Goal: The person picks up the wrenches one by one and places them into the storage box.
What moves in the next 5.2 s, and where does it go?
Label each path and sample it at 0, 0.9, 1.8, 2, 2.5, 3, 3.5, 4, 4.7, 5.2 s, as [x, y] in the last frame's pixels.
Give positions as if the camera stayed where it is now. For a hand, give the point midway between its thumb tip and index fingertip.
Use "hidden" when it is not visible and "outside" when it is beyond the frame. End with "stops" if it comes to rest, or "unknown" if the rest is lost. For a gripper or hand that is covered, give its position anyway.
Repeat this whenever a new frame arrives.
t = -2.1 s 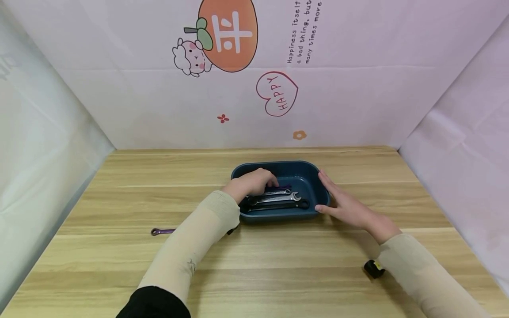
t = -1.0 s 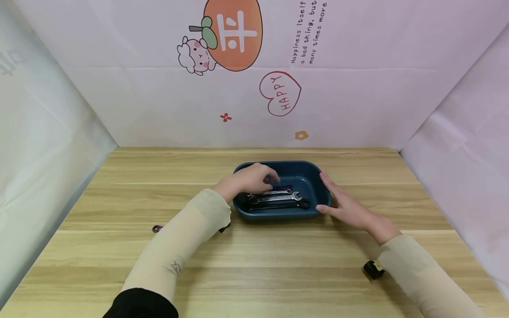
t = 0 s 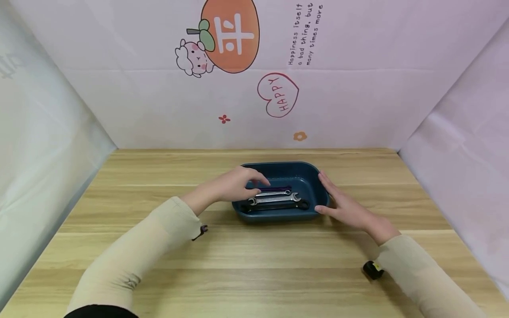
shiny purple wrench: [204, 228] [204, 228] [182, 229] [181, 229] [180, 229] [180, 228] [181, 222] [182, 214] [188, 201] [194, 192]
left hand: [269, 189] [223, 202] [197, 229] [194, 231] [190, 228] [189, 229] [189, 225] [187, 216] [195, 203] [201, 194]

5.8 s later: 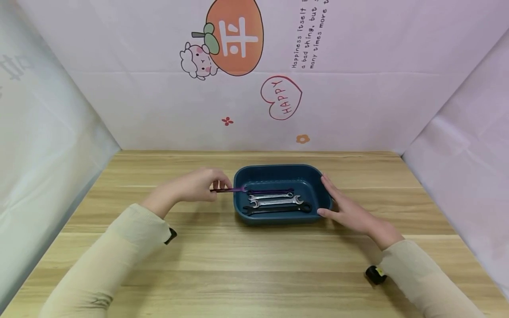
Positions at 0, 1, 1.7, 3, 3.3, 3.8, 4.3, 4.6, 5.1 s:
shiny purple wrench: [221, 190] [255, 185] [271, 184] stops
left hand: [227, 192] [260, 187] [278, 186] [281, 187] [280, 187] [280, 189] [280, 191] [279, 189] [278, 186]

